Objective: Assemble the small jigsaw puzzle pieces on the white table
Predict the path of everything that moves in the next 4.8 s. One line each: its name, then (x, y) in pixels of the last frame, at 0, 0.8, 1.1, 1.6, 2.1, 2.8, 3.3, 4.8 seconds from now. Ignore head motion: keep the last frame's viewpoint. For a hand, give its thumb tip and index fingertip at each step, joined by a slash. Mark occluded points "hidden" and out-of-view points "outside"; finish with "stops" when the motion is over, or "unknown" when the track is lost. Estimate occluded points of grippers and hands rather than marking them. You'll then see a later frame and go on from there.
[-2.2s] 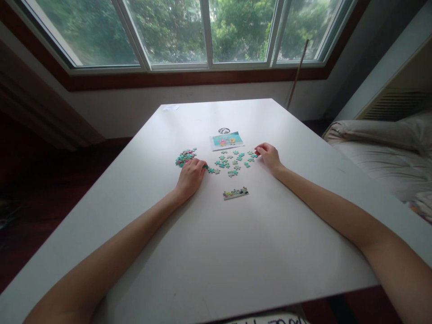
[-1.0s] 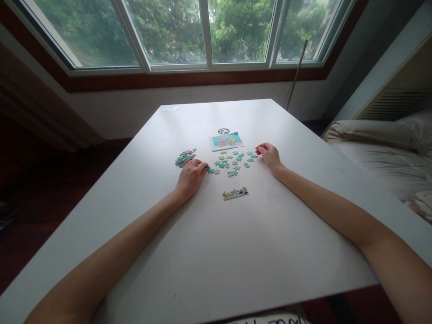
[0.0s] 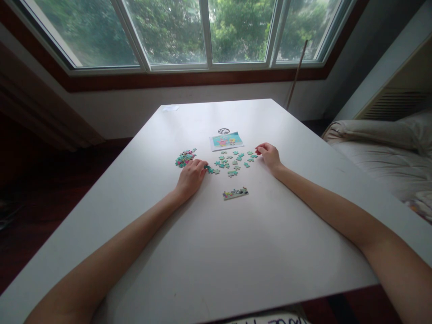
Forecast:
right hand: (259, 148)/(256, 150) (259, 148)/(257, 150) (259, 148)/(257, 150) (259, 148)/(256, 150) (258, 148)/(256, 150) (256, 150)/(253, 151) (256, 150)/(253, 151) (250, 156)/(247, 157)

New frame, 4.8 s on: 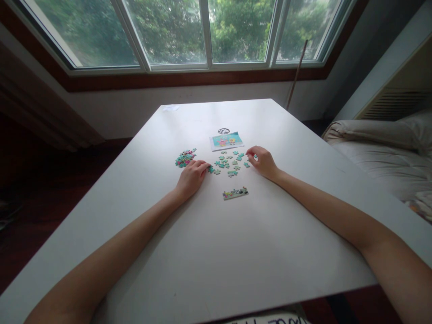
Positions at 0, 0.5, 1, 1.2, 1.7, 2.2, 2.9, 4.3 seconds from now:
right hand: (250, 156)/(246, 157) (243, 164)/(238, 164) (238, 172)/(228, 170) (239, 171)/(228, 170) (239, 176)/(232, 171) (243, 160)/(239, 165) (247, 151)/(244, 159) (242, 166)/(240, 167)

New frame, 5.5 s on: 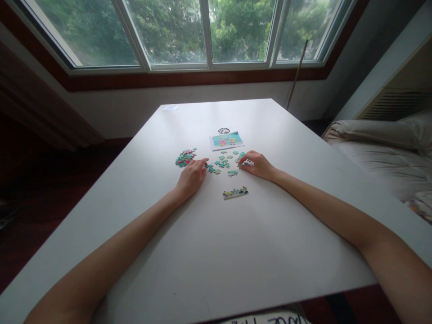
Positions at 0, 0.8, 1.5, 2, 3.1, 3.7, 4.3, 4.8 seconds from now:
left hand: (205, 168)/(209, 161) (205, 169)/(210, 166) (205, 168)/(210, 163) (205, 169)/(209, 164) (204, 169)/(210, 164) (205, 171)/(215, 167) (214, 175)/(218, 172) (215, 177)/(215, 177)
right hand: (241, 166)/(241, 166) (241, 166)/(240, 165) (236, 174)/(230, 161) (237, 170)/(234, 168) (242, 167)/(237, 171) stops

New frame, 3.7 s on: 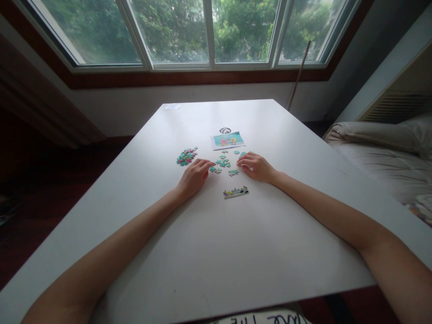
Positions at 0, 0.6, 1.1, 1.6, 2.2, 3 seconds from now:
small pale green jigsaw piece: (218, 171) (218, 172) (218, 174) (221, 180) (220, 183) (221, 183)
left hand: (207, 169)/(217, 165) (216, 174)/(219, 171) (217, 175)/(216, 176) (216, 179)/(219, 182) (215, 184)/(219, 186) (215, 187)/(220, 189)

